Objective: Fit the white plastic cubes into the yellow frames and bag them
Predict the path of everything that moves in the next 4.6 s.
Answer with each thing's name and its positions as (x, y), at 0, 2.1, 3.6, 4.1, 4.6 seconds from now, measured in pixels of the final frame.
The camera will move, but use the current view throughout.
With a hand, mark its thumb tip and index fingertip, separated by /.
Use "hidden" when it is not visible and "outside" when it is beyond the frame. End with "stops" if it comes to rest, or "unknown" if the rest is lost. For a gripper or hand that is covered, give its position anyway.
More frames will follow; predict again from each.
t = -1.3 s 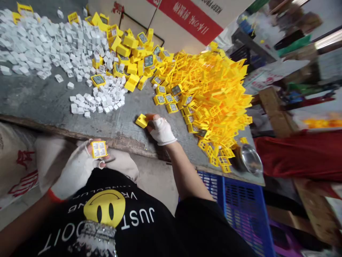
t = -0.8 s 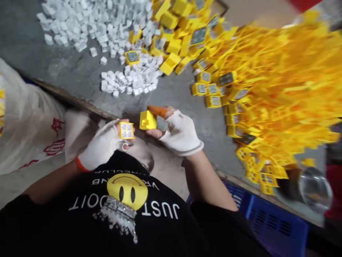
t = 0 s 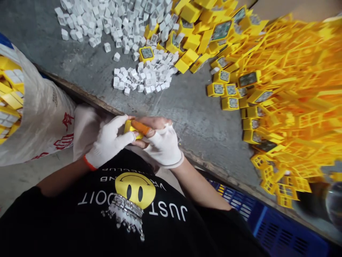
yellow four-hole frame: hidden hidden (144, 134) (143, 125) (141, 116)
left hand: (135, 135)/(136, 119) (152, 129)/(152, 126) (138, 136)/(143, 126) unknown
right hand: (132, 142)/(132, 120) (208, 108)/(206, 106) (151, 138)/(145, 142) (172, 108)/(171, 107) outside

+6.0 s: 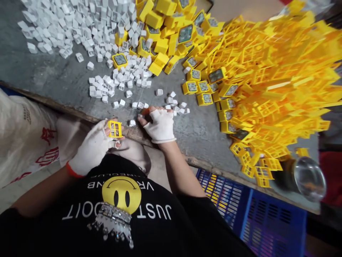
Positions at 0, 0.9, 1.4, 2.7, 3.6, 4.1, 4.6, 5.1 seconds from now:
yellow four-hole frame: (114, 129) (121, 141) (121, 142) (118, 149) (111, 135) (101, 137) (112, 141) (113, 131)
white plastic cube: hidden (122, 147) (120, 149) (116, 152) (111, 139) (99, 141) (109, 141) (110, 135)
white plastic cube: (132, 123) (132, 123) (132, 123) (119, 145) (110, 131) (99, 133) (113, 135) (110, 126)
white plastic cube: (135, 105) (135, 105) (135, 105) (135, 105) (118, 137) (104, 141) (114, 146) (115, 135)
white plastic cube: (116, 104) (116, 104) (116, 104) (116, 104) (116, 104) (116, 119) (117, 137) (116, 127)
left hand: (112, 126)/(113, 122) (122, 145)/(122, 134) (119, 148)/(119, 133) (115, 145)/(120, 142) (107, 135)/(110, 127) (97, 134)/(101, 131) (108, 133)/(114, 139) (110, 129)/(112, 124)
right hand: (137, 117)/(141, 116) (127, 150)/(123, 147) (127, 150)/(124, 148) (115, 141)/(120, 139) (118, 141)/(118, 138) (120, 110)/(116, 107) (119, 142)/(116, 136) (116, 132)/(116, 127)

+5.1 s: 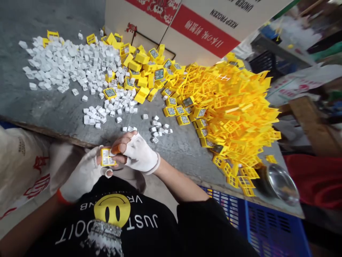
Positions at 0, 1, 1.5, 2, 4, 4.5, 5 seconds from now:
yellow four-hole frame: (108, 157) (108, 148) (108, 152) (115, 163) hidden hidden hidden
white plastic cube: (105, 161) (105, 151) (107, 157) (112, 166) hidden hidden hidden
white plastic cube: (105, 153) (106, 144) (106, 150) (112, 158) hidden hidden hidden
white plastic cube: (111, 161) (111, 150) (112, 155) (117, 168) hidden hidden hidden
white plastic cube: (111, 153) (110, 143) (111, 149) (117, 161) hidden hidden hidden
yellow box-shaped base: (152, 94) (152, 94) (147, 138) (148, 148) hidden hidden hidden
left hand: (106, 157)/(108, 151) (107, 146)/(106, 142) (106, 152)/(108, 143) (113, 162)/(115, 154) unknown
right hand: (111, 158)/(111, 152) (154, 103)/(156, 96) (144, 143)/(148, 128) (151, 153)/(145, 139) (67, 228)/(37, 238) outside/(53, 239) (198, 117)/(194, 114)

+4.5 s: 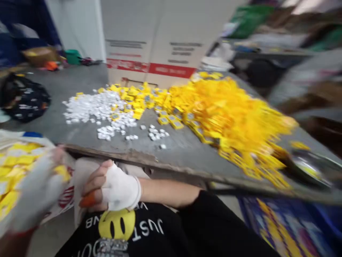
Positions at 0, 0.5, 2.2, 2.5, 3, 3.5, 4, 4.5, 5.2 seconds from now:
yellow four-hole frame: hidden hidden hidden (125, 157) (125, 165) (121, 157) (120, 159) (121, 160) (121, 172)
white plastic cube: hidden hidden (140, 142) (130, 158) (129, 163) (123, 154) (120, 162) (119, 162) (115, 168)
white plastic cube: hidden hidden (133, 138) (133, 138) (133, 138) (137, 139) (123, 157) (120, 156) hidden
white plastic cube: hidden hidden (131, 139) (131, 139) (131, 139) (131, 139) (131, 139) (122, 153) hidden
right hand: (88, 203)/(87, 195) (190, 122)/(188, 120) (139, 144)/(139, 142) (130, 160)/(131, 158) (131, 167)/(128, 167) (139, 142)/(140, 139) (127, 158)/(125, 156) (126, 153)/(120, 152) (125, 170)/(118, 168)

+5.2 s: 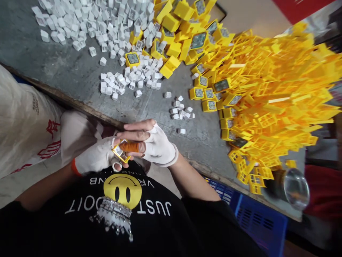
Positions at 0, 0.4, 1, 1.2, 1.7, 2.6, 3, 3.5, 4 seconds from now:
yellow four-hole frame: (121, 153) (112, 146) (114, 137) (114, 135) (108, 126) (113, 129) (113, 127) (119, 130) (112, 132)
white plastic cube: (112, 142) (108, 146) (110, 140) (110, 138) (106, 130) (110, 131) (112, 131) (118, 134) (110, 136)
white plastic cube: hidden hidden (116, 135) (116, 133) (110, 124) (114, 122) (116, 122) (122, 126) (113, 129)
white plastic cube: hidden hidden (110, 133) (110, 130) (104, 123) (108, 123) (110, 124) (117, 128) (107, 131)
white plastic cube: (138, 94) (138, 94) (138, 94) (138, 94) (129, 106) (118, 124) (123, 127) (127, 134) (114, 142)
yellow box-shaped base: (169, 67) (169, 67) (169, 67) (169, 67) (169, 67) (169, 67) (163, 67) (151, 114) (141, 110)
left hand: (121, 140)/(125, 149) (110, 133)/(118, 142) (112, 131)/(117, 133) (114, 129)/(118, 131) (104, 122)/(108, 121) (113, 134)/(108, 121) (113, 123)/(109, 120) (119, 127)/(116, 122) (107, 128)/(108, 124)
right hand: (129, 155)/(119, 148) (127, 156)/(114, 138) (143, 100)/(144, 104) (144, 102)/(143, 93) (127, 109)/(131, 108) (113, 132)/(117, 134) (166, 74)/(168, 64) (163, 118)/(159, 109) (144, 115)/(150, 94)

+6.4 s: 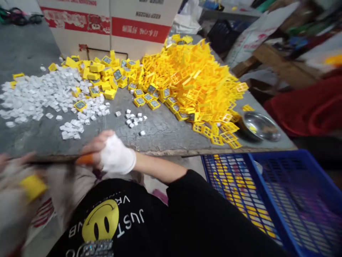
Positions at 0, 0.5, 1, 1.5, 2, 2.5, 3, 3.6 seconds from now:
yellow four-hole frame: hidden hidden hidden (118, 159) (105, 166) (107, 157) (107, 160) (105, 157)
white plastic cube: (143, 133) (143, 133) (143, 133) (143, 133) (139, 138) (135, 142) (109, 164) (104, 160)
right hand: (97, 149)/(92, 148) (191, 110)/(188, 107) (182, 107)/(182, 107) (121, 155)/(124, 158) (141, 138)/(140, 136) (136, 145)/(136, 143) (115, 164)/(112, 161) (136, 136)/(136, 134)

